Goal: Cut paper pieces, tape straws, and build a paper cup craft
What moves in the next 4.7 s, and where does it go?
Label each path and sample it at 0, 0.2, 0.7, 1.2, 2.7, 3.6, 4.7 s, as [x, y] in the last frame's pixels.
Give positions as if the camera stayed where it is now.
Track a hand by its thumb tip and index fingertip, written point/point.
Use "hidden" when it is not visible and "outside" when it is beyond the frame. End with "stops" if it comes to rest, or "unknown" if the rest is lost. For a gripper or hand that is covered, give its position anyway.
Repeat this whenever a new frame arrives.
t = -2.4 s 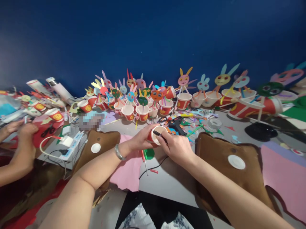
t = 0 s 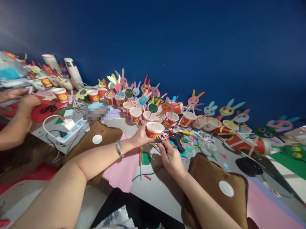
black thread snips: [162, 142] [161, 142] [159, 142] [162, 142] [160, 144] [160, 142] [172, 143]
left hand: [161, 142]/[154, 123] [161, 142]/[155, 123] [161, 141]/[154, 122] [161, 141]/[156, 122] [159, 139]/[154, 123] [159, 138]/[154, 122] [162, 142]/[164, 129]
right hand: [159, 144]/[161, 150] [160, 143]/[162, 150] [161, 139]/[162, 152] [159, 143]/[162, 149] [160, 140]/[163, 150] [159, 140]/[163, 151] [163, 142]/[162, 138]

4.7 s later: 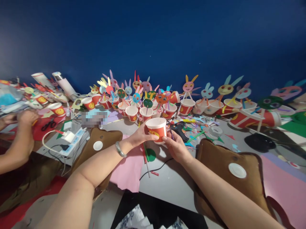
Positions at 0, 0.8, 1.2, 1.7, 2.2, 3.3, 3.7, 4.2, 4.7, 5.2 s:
red and white paper cup: [156, 129] [163, 127] [160, 130] [157, 127] [159, 128] [159, 129] stops
black thread snips: [172, 135] [177, 135] [171, 138] [164, 139] [162, 139] [163, 139] [163, 139] [164, 138] stops
left hand: [160, 137]/[161, 123] [159, 130]/[156, 131] [157, 127]/[156, 130] [156, 126]/[153, 126] [158, 128]/[153, 130] stops
right hand: [162, 136]/[161, 132] [162, 135]/[167, 128] [159, 138]/[166, 138] [161, 131]/[164, 144] [160, 133]/[160, 143] [161, 132]/[161, 143] [160, 132]/[162, 143] [161, 132]/[164, 142] stops

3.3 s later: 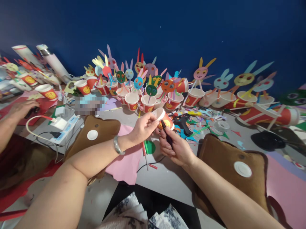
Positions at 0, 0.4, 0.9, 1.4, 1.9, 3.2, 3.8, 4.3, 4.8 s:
red and white paper cup: [163, 121] [162, 120] [163, 121] [161, 120] [161, 122] [155, 136] stops
black thread snips: [166, 132] [167, 132] [167, 131] [168, 130] [169, 131] [171, 137] [170, 138] [171, 138] [166, 137]
left hand: [162, 120]/[156, 123] [162, 120]/[157, 123] [162, 120]/[159, 123] [161, 120]/[159, 123] [159, 119]/[157, 121] [158, 127]/[157, 128] [157, 128]/[156, 129] stops
right hand: [164, 125]/[163, 136] [164, 125]/[165, 136] [165, 124]/[166, 135] [166, 123]/[167, 136] [167, 123]/[169, 136] [167, 130]/[175, 144] [165, 131]/[174, 144] [166, 130]/[176, 144] [163, 134]/[174, 146]

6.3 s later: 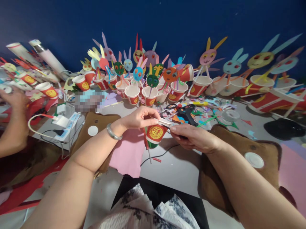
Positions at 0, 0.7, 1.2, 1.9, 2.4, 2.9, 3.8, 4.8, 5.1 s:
red and white paper cup: [156, 130] [159, 130] [166, 121] [168, 119] [168, 119] [167, 117] [161, 104] stops
black thread snips: [174, 132] [180, 127] [185, 124] [183, 123] [192, 130] [197, 115] [192, 118] [167, 120] [167, 121]
left hand: [159, 122]/[158, 123] [160, 122]/[159, 123] [167, 115]/[165, 117] [170, 124]/[169, 123] [167, 114]/[163, 116] [167, 113]/[160, 114] [164, 116]/[160, 116] [162, 122]/[161, 124] [163, 123]/[161, 125]
right hand: [169, 126]/[179, 137] [169, 129]/[181, 140] [173, 122]/[176, 119] [174, 124]/[173, 122] [180, 122]/[182, 122] [186, 113]/[178, 115] [183, 121]/[184, 123] [168, 124]/[170, 127] [167, 125]/[170, 129]

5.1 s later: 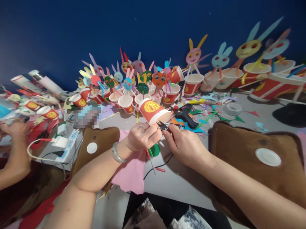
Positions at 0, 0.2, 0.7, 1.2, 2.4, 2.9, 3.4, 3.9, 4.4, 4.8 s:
red and white paper cup: [154, 113] [154, 112] [155, 112] [155, 113] [158, 119] [157, 121] [159, 120] stops
black thread snips: [164, 127] [163, 126] [163, 127] [162, 127] [176, 120] [168, 127] [164, 135] [165, 132] stops
left hand: [158, 130]/[157, 133] [157, 130]/[157, 133] [157, 130]/[157, 133] [157, 131]/[157, 133] [155, 114]/[152, 118] [155, 116]/[152, 119] [156, 119]/[154, 120] [157, 119]/[153, 120] [157, 119]/[152, 122] [158, 119]/[152, 123]
right hand: [164, 131]/[168, 135] [163, 131]/[167, 136] [163, 130]/[166, 138] [164, 130]/[168, 139] [175, 126]/[173, 130] [167, 129]/[165, 137] [162, 128]/[158, 141] [163, 125]/[160, 139] stops

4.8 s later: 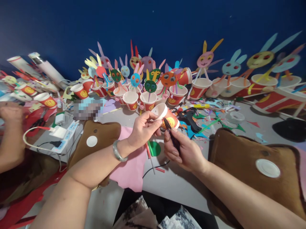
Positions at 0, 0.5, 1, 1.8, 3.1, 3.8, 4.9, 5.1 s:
red and white paper cup: [165, 118] [166, 118] [164, 119] [164, 119] [163, 125] [161, 134] [157, 138] [156, 139]
black thread snips: [171, 134] [172, 133] [173, 133] [175, 132] [176, 131] [178, 134] [178, 139] [178, 139]
left hand: [166, 119]/[158, 122] [165, 118]/[159, 120] [164, 117]/[159, 121] [163, 117]/[160, 120] [163, 118]/[161, 121] [163, 123]/[161, 124] [162, 131]/[159, 129] [162, 132]/[160, 131]
right hand: [170, 126]/[166, 139] [170, 125]/[168, 138] [171, 125]/[169, 137] [172, 124]/[172, 138] [173, 125]/[176, 140] [174, 129]/[184, 143] [175, 133]/[184, 149] [174, 134]/[183, 149]

